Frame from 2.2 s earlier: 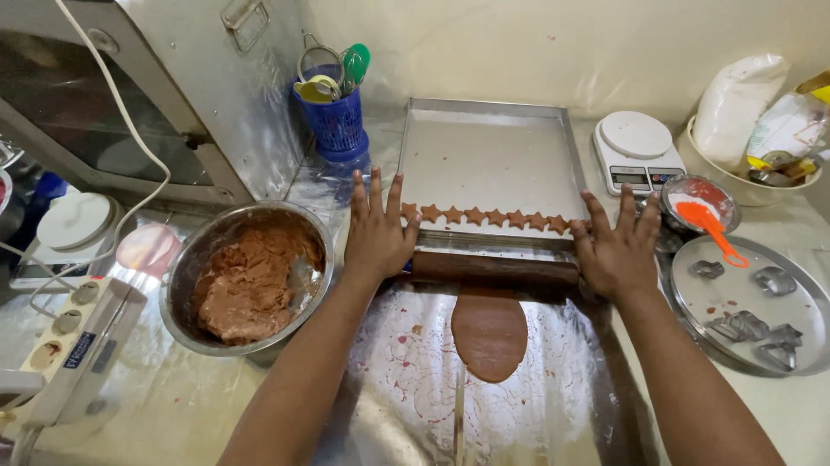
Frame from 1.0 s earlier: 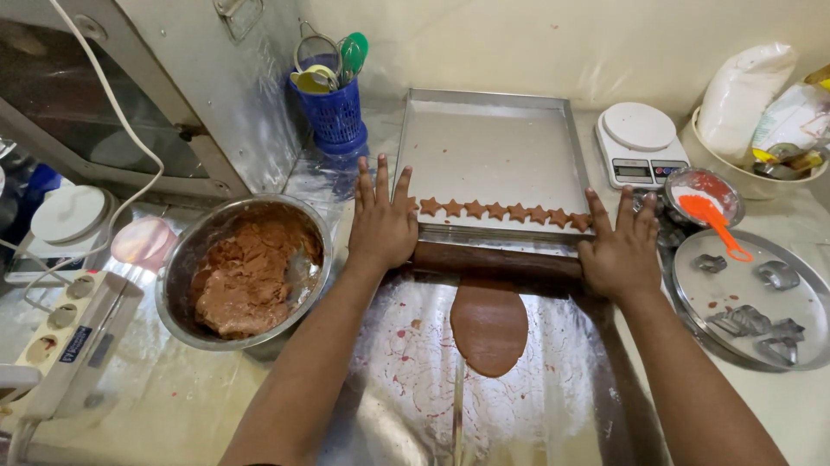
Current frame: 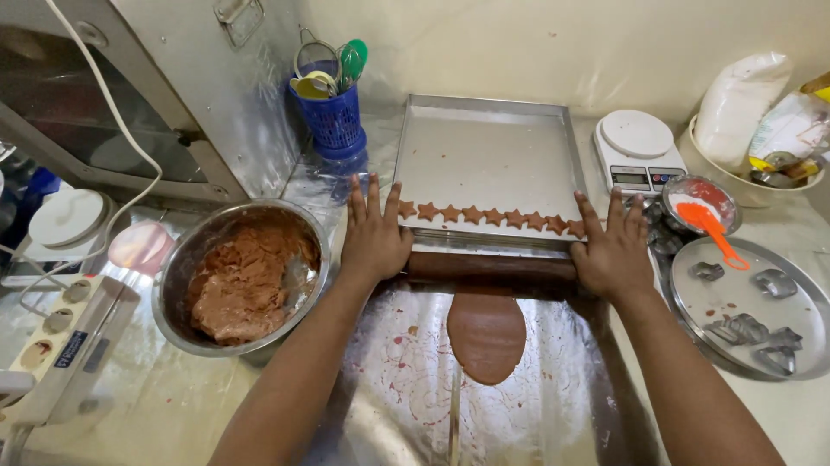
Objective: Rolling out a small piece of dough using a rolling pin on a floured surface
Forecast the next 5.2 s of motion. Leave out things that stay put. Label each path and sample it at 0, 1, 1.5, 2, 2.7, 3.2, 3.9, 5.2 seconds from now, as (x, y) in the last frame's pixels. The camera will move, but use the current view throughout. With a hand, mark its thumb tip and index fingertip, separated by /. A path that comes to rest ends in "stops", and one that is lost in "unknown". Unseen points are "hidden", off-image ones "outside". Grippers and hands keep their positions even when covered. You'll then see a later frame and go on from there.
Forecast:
dark brown wooden rolling pin: (492, 269) (498, 344) (494, 275) (499, 307) (499, 299) (500, 329) (501, 368) (501, 342)
left hand: (408, 232)/(397, 185) (397, 326)/(398, 277) (404, 240)/(399, 188) (402, 282)/(403, 228) (405, 271)/(409, 223) (407, 289)/(404, 228) (406, 309)/(401, 264) (403, 267)/(398, 229)
right hand: (576, 244)/(578, 196) (600, 337)/(591, 290) (578, 246)/(577, 201) (588, 297)/(578, 257) (586, 286)/(579, 254) (600, 310)/(606, 269) (598, 318)/(612, 275) (609, 290)/(630, 248)

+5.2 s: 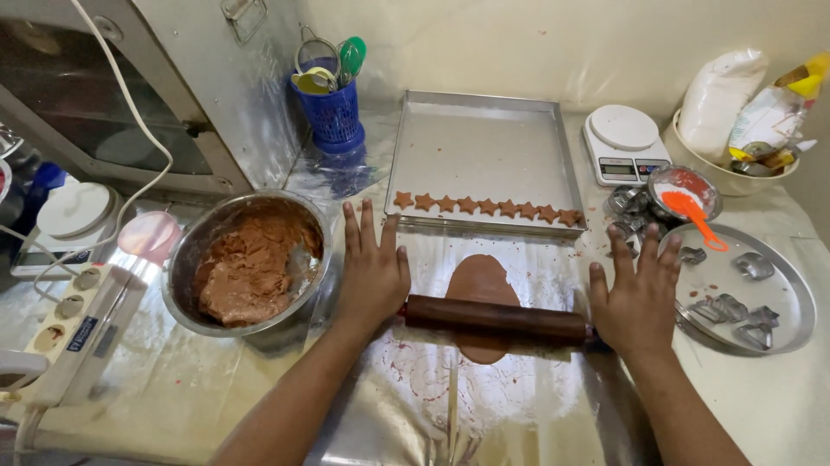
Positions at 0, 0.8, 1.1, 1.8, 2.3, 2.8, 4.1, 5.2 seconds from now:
dark brown wooden rolling pin: (495, 320) (494, 258) (497, 285) (495, 262) (495, 273) (498, 340) (500, 341) (497, 290)
left hand: (401, 250)/(396, 214) (420, 175)/(404, 144) (425, 208)/(419, 175) (408, 190)/(391, 163) (423, 199)/(406, 173) (405, 310)/(394, 317) (408, 315)/(398, 321) (416, 255)/(400, 271)
right hand: (596, 268)/(615, 229) (572, 178)/(591, 143) (577, 215)/(591, 187) (584, 197)/(596, 172) (575, 223)/(587, 202) (596, 334)/(601, 329) (595, 345)/(602, 357) (581, 271)/(589, 273)

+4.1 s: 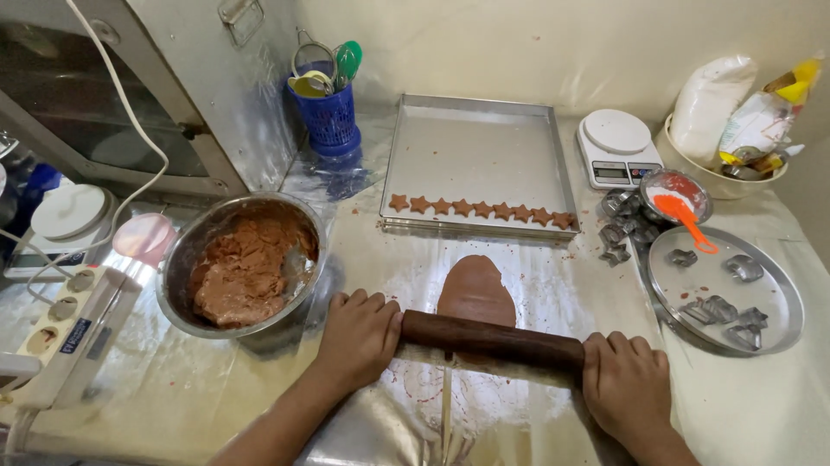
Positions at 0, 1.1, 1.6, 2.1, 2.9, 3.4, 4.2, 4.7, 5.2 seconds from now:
dark brown wooden rolling pin: (493, 342) (491, 292) (494, 330) (494, 357) (493, 341) (491, 347) (492, 325) (494, 278) (494, 328)
left hand: (401, 316)/(391, 322) (409, 257)/(394, 273) (404, 304)/(394, 317) (406, 313)/(384, 338) (403, 296)/(402, 256) (400, 305)/(406, 263) (402, 280)/(404, 235) (413, 221)/(410, 184) (403, 284)/(404, 247)
right hand: (587, 346)/(595, 359) (574, 272)/(582, 274) (587, 331)/(591, 333) (589, 341)/(605, 364) (584, 328)/(586, 318) (585, 333)/(579, 300) (586, 312)/(581, 276) (575, 240)/(579, 211) (588, 322)/(583, 287)

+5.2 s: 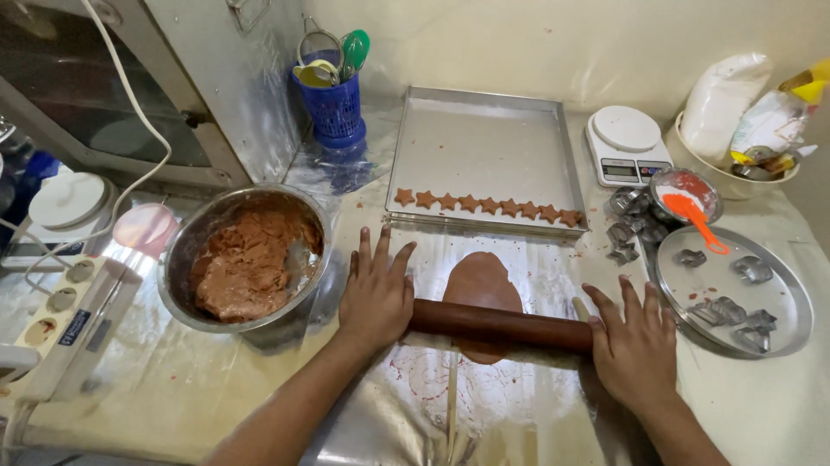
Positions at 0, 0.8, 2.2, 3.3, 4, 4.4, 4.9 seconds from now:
dark brown wooden rolling pin: (501, 326) (501, 264) (501, 344) (500, 344) (501, 346) (500, 317) (500, 360)
left hand: (409, 280)/(410, 242) (423, 198)/(419, 167) (410, 306)/(410, 277) (406, 287)/(400, 252) (402, 290)/(403, 257) (411, 253)/(405, 221) (400, 310)/(401, 279)
right hand: (595, 321)/(591, 286) (581, 238)/(590, 203) (601, 361)/(595, 318) (595, 319)/(602, 276) (601, 324)/(608, 279) (601, 284)/(613, 244) (603, 341)/(605, 300)

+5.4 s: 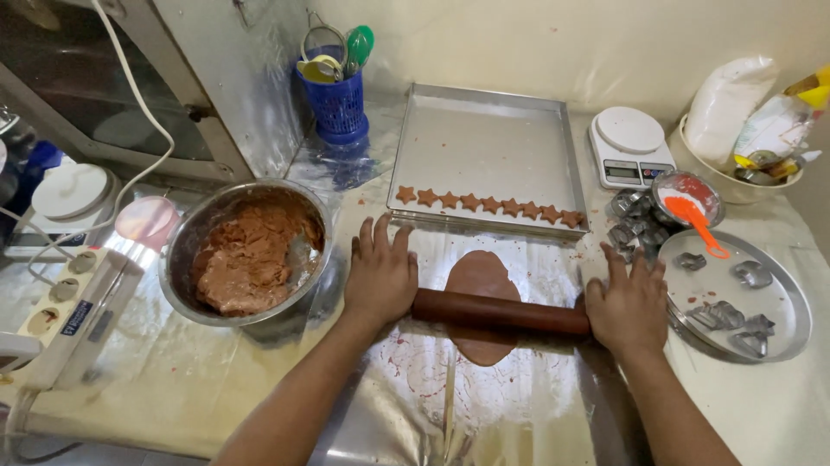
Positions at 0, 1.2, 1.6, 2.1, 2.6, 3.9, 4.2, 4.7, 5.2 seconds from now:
dark brown wooden rolling pin: (501, 315) (502, 327) (501, 293) (501, 325) (503, 332) (509, 290) (512, 329) (508, 256) (507, 266)
left hand: (410, 257)/(407, 230) (412, 277)/(404, 265) (416, 253)/(402, 268) (414, 288)/(403, 302) (412, 298)/(400, 302) (420, 257)/(417, 213) (419, 304)/(423, 264) (433, 203)/(425, 163) (427, 226)/(416, 187)
right hand: (594, 283)/(605, 249) (601, 308)/(600, 301) (592, 258)/(598, 285) (597, 307)/(600, 327) (598, 326)/(605, 338) (596, 284)/(589, 244) (607, 333)/(598, 295) (588, 239)/(595, 198) (592, 252)/(594, 206)

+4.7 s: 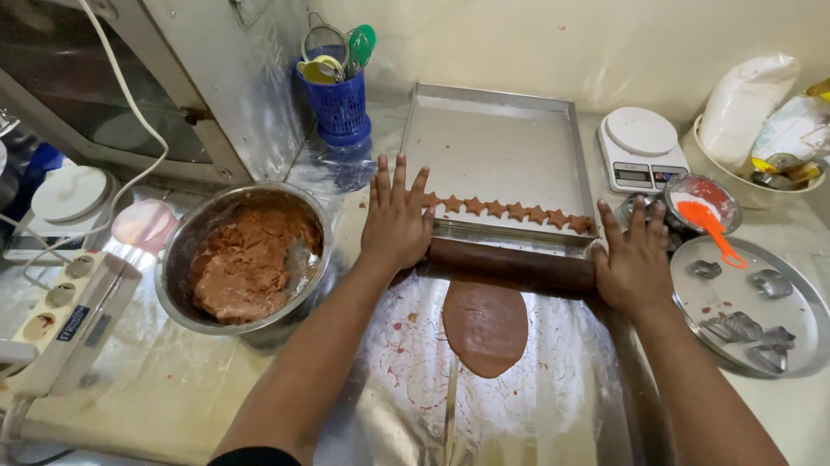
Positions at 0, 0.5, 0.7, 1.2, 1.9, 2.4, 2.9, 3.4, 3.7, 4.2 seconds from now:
dark brown wooden rolling pin: (511, 265) (509, 276) (511, 298) (511, 330) (514, 283) (513, 342) (509, 355) (512, 342) (510, 373) (509, 368)
left hand: (433, 210)/(426, 170) (427, 234)/(416, 194) (417, 266)/(417, 224) (417, 300)/(417, 252) (427, 244)/(424, 199) (417, 315)/(416, 269) (421, 291)/(412, 250) (424, 278)/(413, 237) (421, 315)/(416, 274) (421, 311)/(417, 273)
right hand: (594, 248)/(602, 205) (598, 262)/(601, 214) (607, 294)/(602, 247) (615, 345)/(605, 301) (602, 270)/(598, 232) (619, 346)/(608, 311) (603, 318)/(608, 280) (613, 298)/(620, 259) (617, 353)/(613, 309) (618, 348)/(615, 303)

